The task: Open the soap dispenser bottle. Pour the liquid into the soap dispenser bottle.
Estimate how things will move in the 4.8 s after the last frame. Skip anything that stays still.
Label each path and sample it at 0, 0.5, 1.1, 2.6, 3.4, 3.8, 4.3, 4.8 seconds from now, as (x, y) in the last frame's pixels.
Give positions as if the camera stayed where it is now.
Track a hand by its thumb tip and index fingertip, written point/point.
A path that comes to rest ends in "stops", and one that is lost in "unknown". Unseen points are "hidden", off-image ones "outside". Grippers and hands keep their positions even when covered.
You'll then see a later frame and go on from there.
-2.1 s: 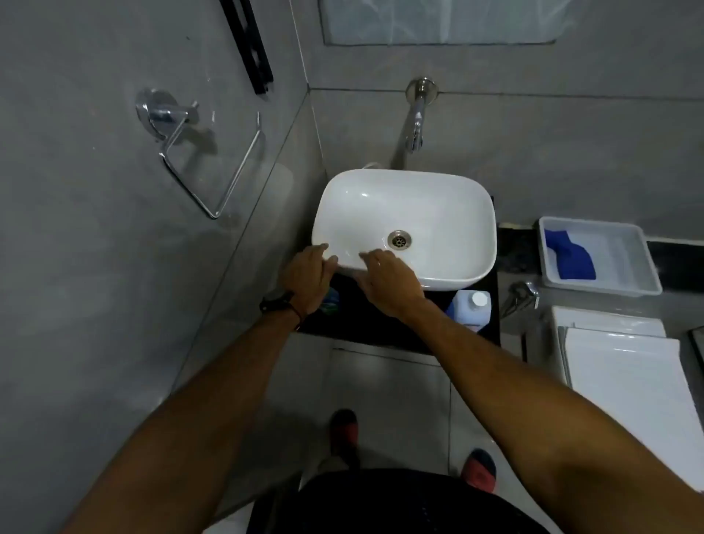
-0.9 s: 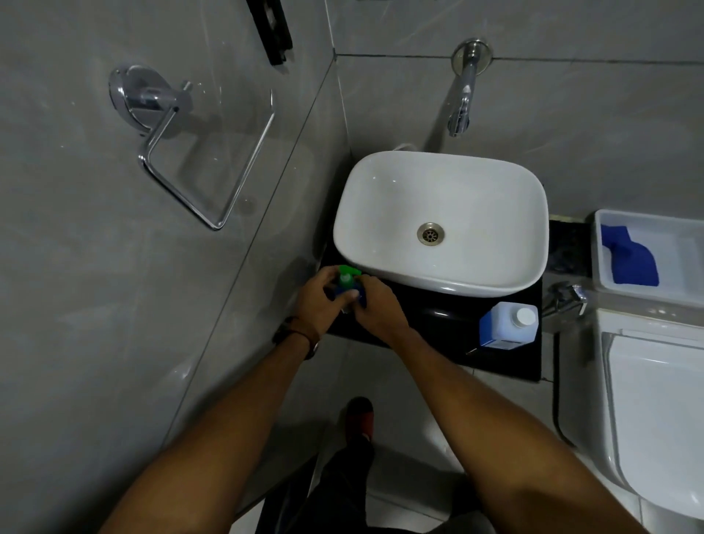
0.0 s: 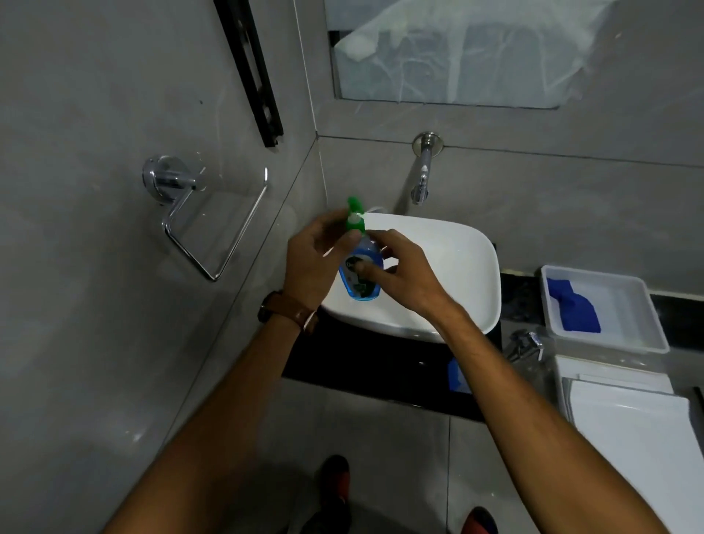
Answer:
small blue soap dispenser bottle: (360, 270) (362, 271) (371, 314) (344, 349) stops
green pump cap with tube: (355, 218) (327, 170) (308, 292) (309, 354) stops
square translucent refill bottle: (458, 377) (458, 377) (458, 377) (458, 377) (502, 370) (548, 340) (534, 319) (527, 322)
small white screw cap: (485, 359) (485, 359) (485, 359) (485, 359) (486, 361) (535, 308) (535, 280) (527, 277)
left hand: (354, 235)/(348, 212) (336, 192)/(321, 165) (319, 298)/(310, 289) (344, 367)/(341, 383) (489, 372)/(487, 353) (523, 312)/(535, 292) (537, 288)/(557, 262) (523, 289)/(527, 262)
right hand: (359, 262)/(364, 234) (360, 272)/(365, 242) (368, 326)/(371, 295) (429, 364)/(425, 351) (473, 388)/(493, 357) (505, 350)/(532, 310) (503, 323)/(529, 284) (502, 329)/(528, 288)

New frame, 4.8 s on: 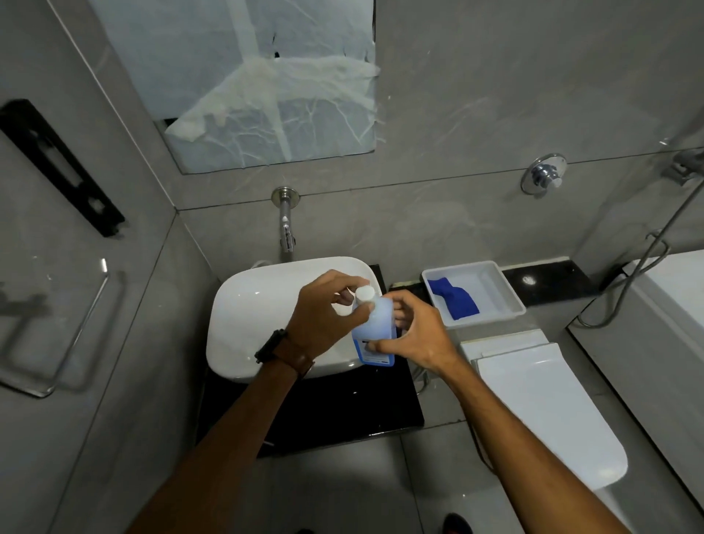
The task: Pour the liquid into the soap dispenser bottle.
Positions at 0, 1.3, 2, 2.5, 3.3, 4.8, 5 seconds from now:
small blue soap dispenser bottle: (256, 412) (256, 412) (265, 400) (302, 290) (302, 279) stops
square translucent refill bottle: (375, 330) (362, 345) (349, 339) (348, 252) (328, 226) (336, 211) (336, 209)
small white screw cap: (365, 293) (322, 414) stops
left hand: (368, 304)/(364, 280) (278, 443)/(264, 456) (275, 411)/(267, 388) (309, 294)/(290, 266) (306, 277)/(291, 250) stops
right hand: (369, 342)/(382, 299) (361, 368)/(373, 321) (348, 359)/(356, 314) (347, 279)/(348, 230) (339, 254)/(326, 201) (334, 230)/(326, 194) (336, 232)/(326, 193)

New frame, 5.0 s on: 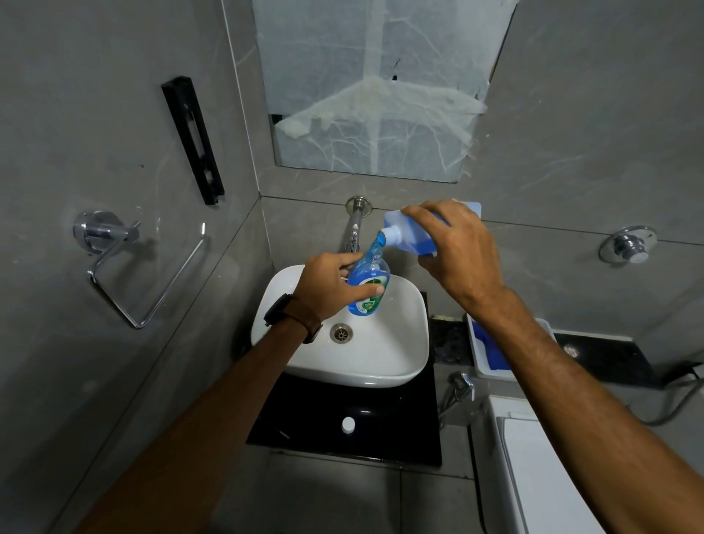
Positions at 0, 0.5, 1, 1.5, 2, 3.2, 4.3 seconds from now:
small blue soap dispenser bottle: (367, 286) (368, 285) (368, 284) (367, 283) (367, 282) (341, 327) (312, 404)
square translucent refill bottle: (424, 229) (425, 227) (426, 226) (425, 225) (425, 224) (398, 310) (401, 408)
left hand: (377, 283)/(366, 257) (377, 283)/(367, 256) (377, 284)/(365, 256) (375, 283)/(364, 253) (375, 284)/(366, 255) (351, 334)/(341, 307) (317, 425)/(314, 398)
right hand: (416, 250)/(417, 212) (422, 248)/(418, 210) (423, 247)/(418, 208) (424, 245)/(417, 208) (424, 247)/(416, 206) (392, 324)/(406, 281) (405, 434)/(409, 397)

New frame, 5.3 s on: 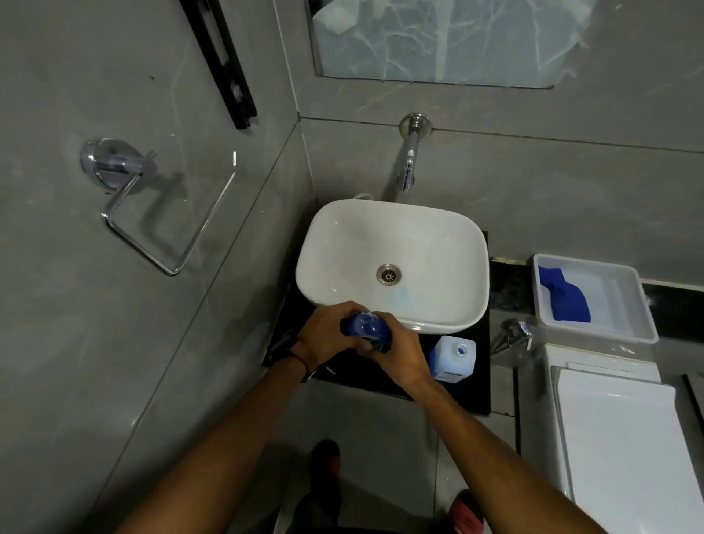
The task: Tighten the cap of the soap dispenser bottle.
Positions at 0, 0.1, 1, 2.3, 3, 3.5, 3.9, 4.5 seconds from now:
small blue soap dispenser bottle: (366, 329) (367, 326) (395, 325) (393, 298) (399, 293) (398, 291) (396, 290) (390, 292)
green pump cap with tube: (287, 340) (287, 337) (291, 310) (390, 273) (400, 266) (394, 266) (393, 265) (384, 266)
left hand: (373, 347)/(368, 316) (371, 344)/(365, 315) (301, 313)/(293, 316) (387, 286)/(379, 262) (395, 272)/(390, 254) (400, 278)/(393, 255) (393, 274)/(385, 251) (385, 275)/(379, 258)
right hand: (358, 352)/(369, 318) (362, 347)/(369, 315) (382, 341)/(392, 313) (378, 314)/(397, 280) (383, 310)/(401, 278) (383, 305)/(400, 275) (381, 305)/(398, 274) (373, 306)/(390, 276)

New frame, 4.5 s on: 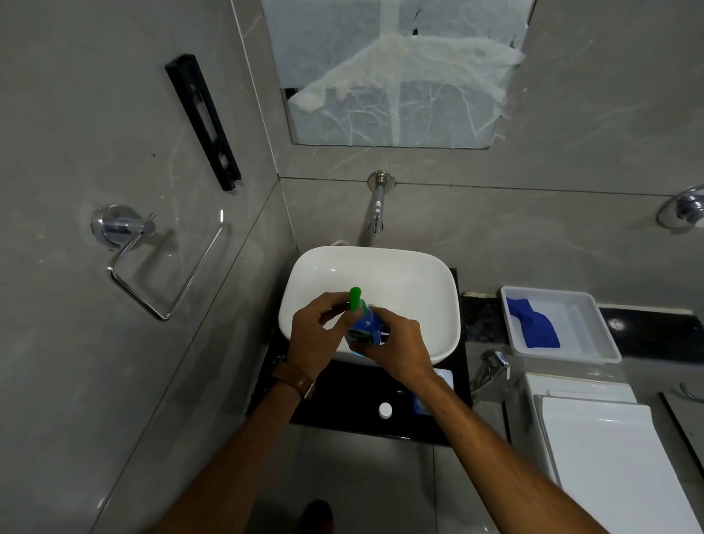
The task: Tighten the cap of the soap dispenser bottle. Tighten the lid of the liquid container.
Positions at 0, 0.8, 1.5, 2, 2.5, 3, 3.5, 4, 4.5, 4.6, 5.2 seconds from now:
small blue soap dispenser bottle: (366, 327) (307, 364) (295, 385) (289, 384) stops
green pump cap with tube: (356, 302) (297, 346) (286, 375) stops
square translucent refill bottle: (437, 385) (437, 385) (437, 385) (437, 385) (437, 385) (434, 390) (450, 348) (457, 315) (457, 308) (458, 309) (464, 309)
small white screw cap: (385, 410) (385, 410) (385, 410) (385, 410) (387, 410) (397, 404) (427, 317) (455, 277) (456, 264) (456, 264) (467, 265)
left hand: (358, 309)/(352, 296) (282, 364)/(285, 350) (273, 402)/(271, 379) (282, 420)/(281, 414) (382, 417)/(384, 407) (403, 410)/(398, 396) (438, 325)/(430, 303) (462, 287)/(460, 266) (467, 274)/(457, 238) (463, 272)/(452, 236) (462, 270)/(467, 248)
right hand: (351, 341)/(365, 312) (292, 381)/(303, 353) (293, 393)/(293, 376) (334, 395)/(328, 374) (438, 405)/(443, 390) (431, 410)/(447, 378) (437, 359)/(462, 328) (445, 316)/(474, 283) (443, 310)/(479, 269) (443, 310)/(480, 269) (455, 307)/(490, 267)

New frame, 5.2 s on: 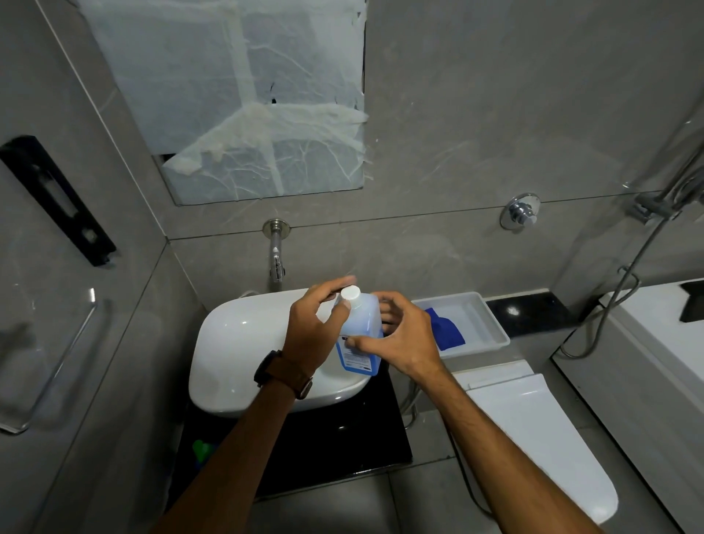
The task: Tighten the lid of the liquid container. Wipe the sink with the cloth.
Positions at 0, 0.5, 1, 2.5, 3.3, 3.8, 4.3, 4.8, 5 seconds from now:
square translucent refill bottle: (360, 333) (364, 327) (445, 316) (465, 306) (465, 306) (465, 306) hidden hidden hidden
small white screw cap: (351, 294) (359, 286) (454, 281) (475, 286) (475, 286) hidden hidden hidden hidden
blue cloth: (444, 330) (444, 330) hidden (437, 330) (423, 332) (383, 408) (345, 422) (248, 440) (239, 440)
left hand: (346, 299)/(348, 279) (348, 298)/(343, 276) (434, 306)/(433, 297) (452, 309)/(444, 300) (426, 334)/(410, 321) (361, 430)/(364, 412) (248, 487)/(219, 484) (238, 482)/(204, 484) (238, 481)/(204, 485)
right hand: (346, 334)/(370, 292) (354, 332)/(377, 291) (447, 315)/(463, 286) (477, 312)/(478, 309) (442, 324)/(437, 316) (391, 394)/(384, 380) (343, 440)/(346, 416) (255, 467)/(246, 438) (251, 464)/(240, 437)

